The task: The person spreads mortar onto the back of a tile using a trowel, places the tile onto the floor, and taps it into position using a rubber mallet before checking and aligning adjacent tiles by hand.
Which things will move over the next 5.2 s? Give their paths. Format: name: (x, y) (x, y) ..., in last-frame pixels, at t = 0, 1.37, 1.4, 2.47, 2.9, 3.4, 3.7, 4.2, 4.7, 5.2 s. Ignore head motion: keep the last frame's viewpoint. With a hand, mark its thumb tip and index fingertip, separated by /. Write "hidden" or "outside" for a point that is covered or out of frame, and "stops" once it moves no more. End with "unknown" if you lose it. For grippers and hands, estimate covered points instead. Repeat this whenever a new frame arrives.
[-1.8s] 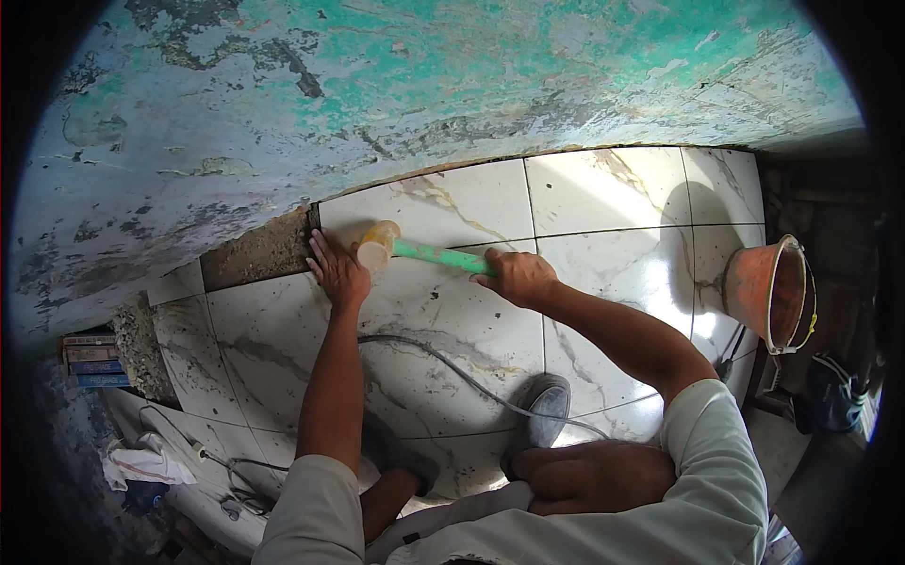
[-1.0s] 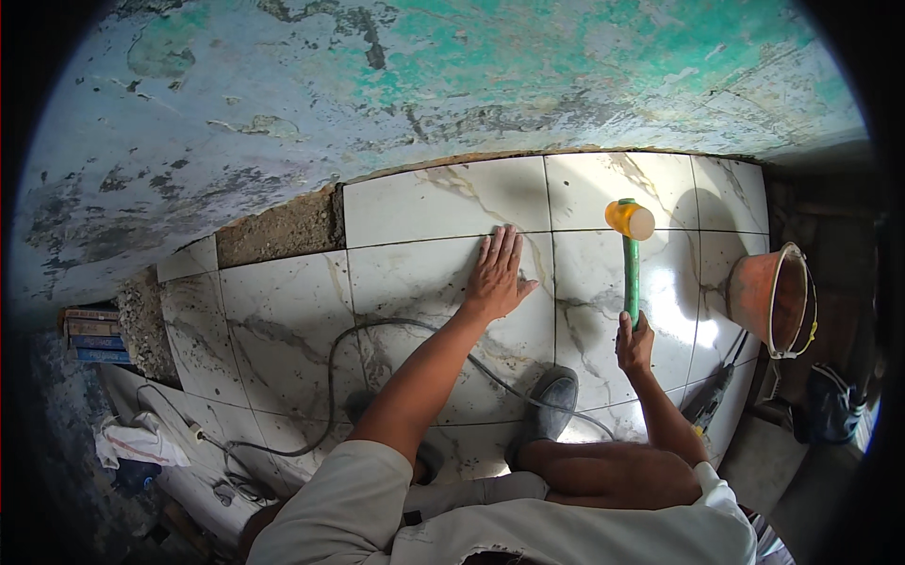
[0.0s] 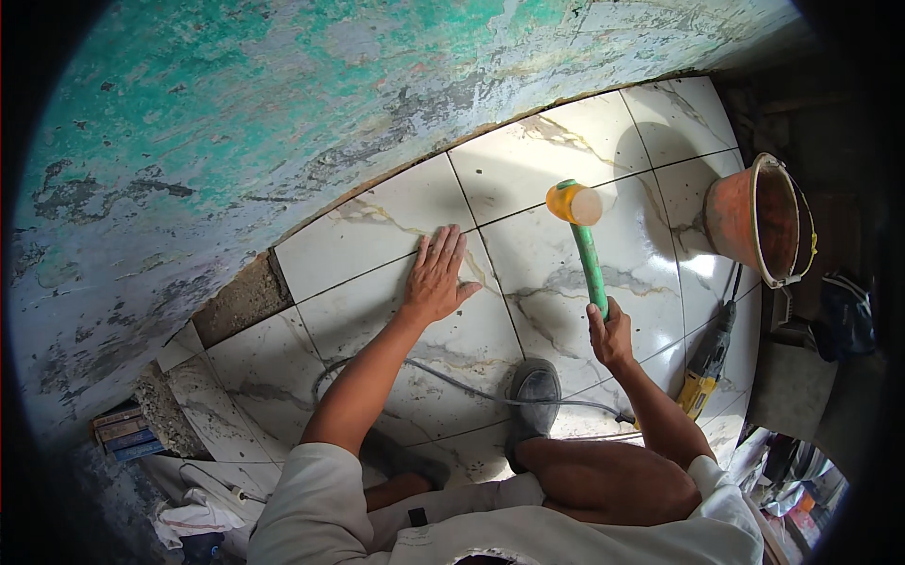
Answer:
rubber mallet with orange head and green handle: (585, 243) (289, 283) (289, 281) (622, 246) (634, 247) stops
left hand: (477, 284)/(460, 234) (348, 289)/(304, 292) unknown
right hand: (587, 304)/(593, 316) (377, 290)/(398, 268) (373, 288)/(393, 266) (629, 306)/(646, 301) (634, 307)/(650, 304) (631, 301)/(650, 295) (626, 288)/(652, 279) stops

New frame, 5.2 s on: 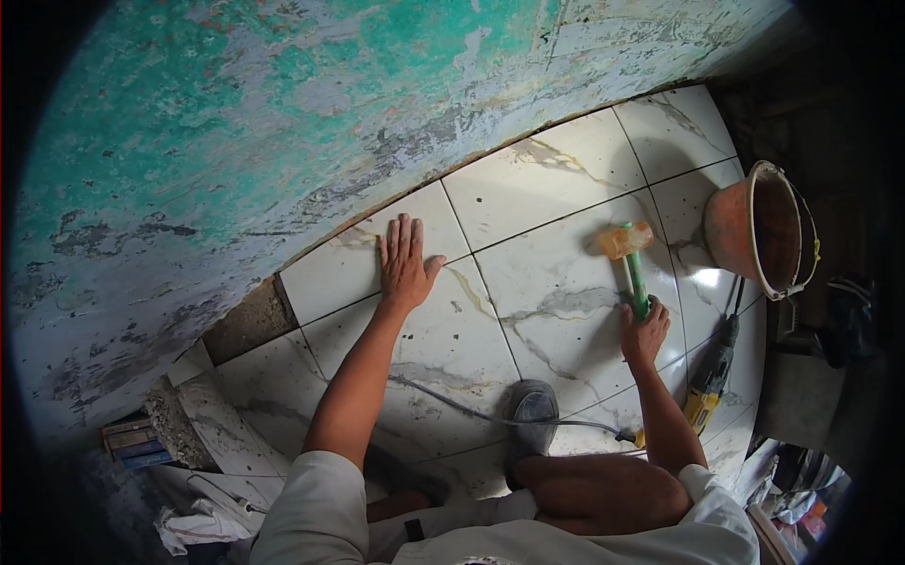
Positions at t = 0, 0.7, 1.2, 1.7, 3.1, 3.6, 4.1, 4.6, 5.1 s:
rubber mallet with orange head and green handle: (632, 264) (631, 264) (610, 261) (613, 273) (498, 214) (549, 225) (597, 245) (575, 257) (580, 256)
left hand: (439, 259)/(409, 220) (354, 302)/(307, 310) (356, 297)/(307, 308) (356, 301)/(313, 303) (510, 265)/(481, 228) (486, 283)/(451, 247) (350, 315)/(314, 308) (338, 298)/(296, 290) (341, 311)/(314, 316)
right hand: (626, 309)/(652, 297) (629, 294)/(657, 279) (591, 278)/(617, 251) (482, 260)/(478, 210) (517, 254)/(528, 259) (560, 272)/(570, 279) (610, 294)/(628, 280) (569, 285)/(584, 258) (431, 214)/(439, 184)

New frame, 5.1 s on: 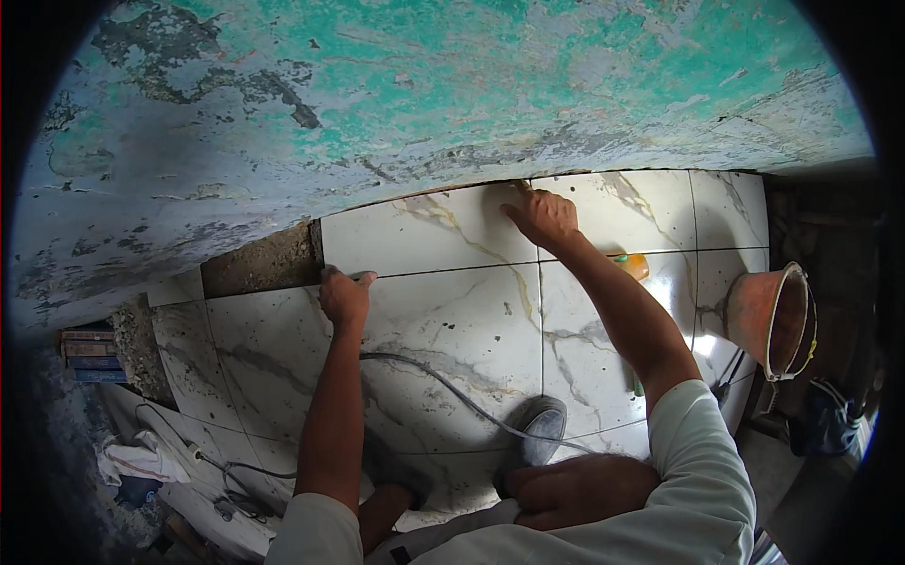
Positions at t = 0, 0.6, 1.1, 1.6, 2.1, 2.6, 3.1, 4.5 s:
left hand: (371, 277)/(339, 275) (369, 277)/(331, 268) (283, 324)/(258, 310) (266, 437)/(261, 429) (265, 362)/(259, 352) (237, 281)/(218, 278) (227, 263)/(195, 267) (311, 386)/(301, 384)
right hand: (506, 210)/(518, 182) (548, 220)/(561, 204) (651, 316)/(671, 302) (584, 334)/(605, 312) (547, 320)/(555, 291) (621, 350)/(639, 321) (624, 351)/(640, 332) (174, 563)/(165, 550)

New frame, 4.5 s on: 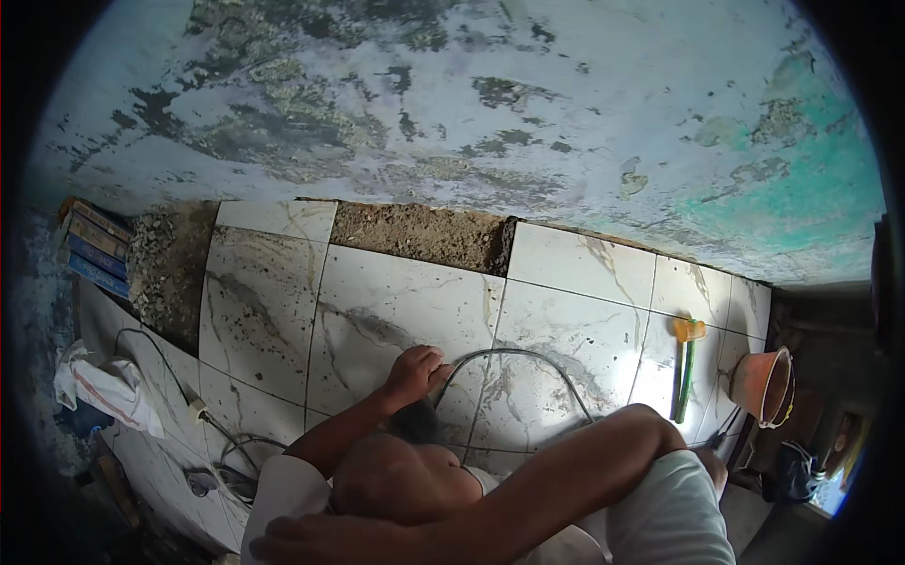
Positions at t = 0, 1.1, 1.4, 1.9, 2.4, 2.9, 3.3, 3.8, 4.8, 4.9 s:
left hand: (449, 369)/(436, 365) (460, 286)/(460, 271) (497, 304)/(499, 279) (510, 316)/(506, 275) (513, 310)/(509, 273) (517, 315)/(511, 275) (516, 314)/(512, 275) (517, 324)/(520, 284) (493, 324)/(488, 285) (495, 332)/(490, 292)
right hand: outside (580, 374)/(583, 361) (611, 393)/(621, 384) (597, 322)/(621, 297) (624, 337)/(627, 332) (636, 314)/(636, 314) (618, 394)/(619, 393) (606, 396)/(626, 374) (605, 365)/(632, 345) (605, 371)/(634, 351)

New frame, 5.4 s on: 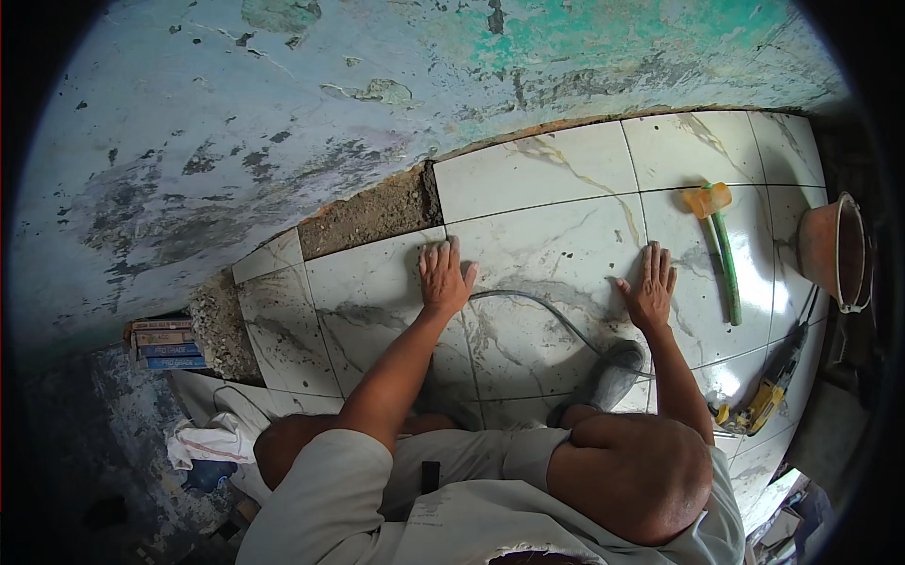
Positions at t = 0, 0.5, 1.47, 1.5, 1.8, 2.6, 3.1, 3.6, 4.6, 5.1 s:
left hand: (471, 265)/(452, 240) (454, 263)/(447, 263) (440, 388)/(429, 390) stops
right hand: (620, 281)/(651, 246) (620, 273)/(650, 245) (466, 225)/(476, 224) (466, 225)/(477, 224) (470, 241)/(481, 240) (468, 248)/(479, 235) (473, 269)/(470, 245) (465, 228)/(470, 230) (465, 288)/(464, 286) (634, 311)/(642, 313)

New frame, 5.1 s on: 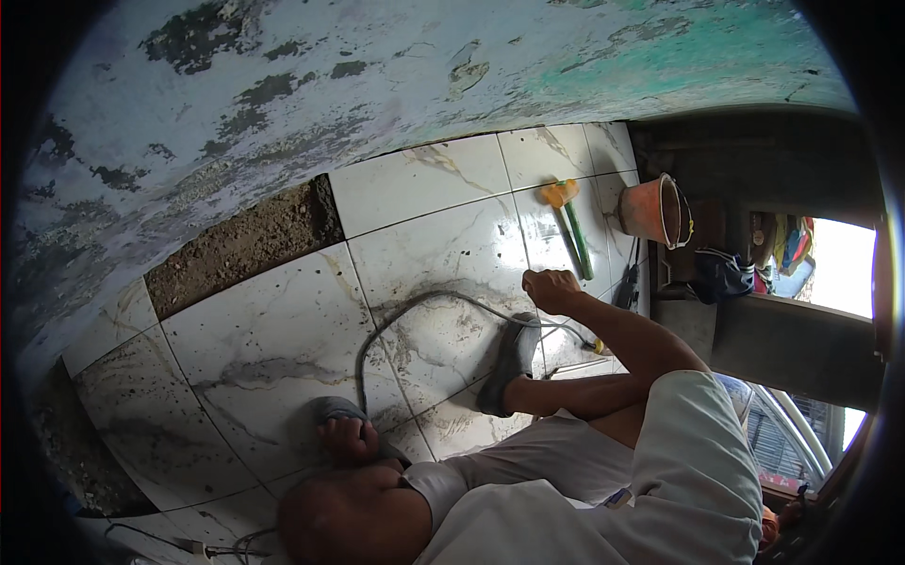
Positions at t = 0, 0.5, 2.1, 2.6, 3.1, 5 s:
rubber mallet with orange head and green handle: (568, 216) (568, 216) (567, 211) (585, 314) (576, 410) hidden
left hand: (366, 424)/(360, 433) (348, 435)/(342, 433) unknown
right hand: (528, 287)/(531, 288) (516, 296)/(525, 262) (550, 213)/(568, 203) (576, 333)/(587, 330) (565, 418)/(567, 425) (451, 256)/(448, 205)

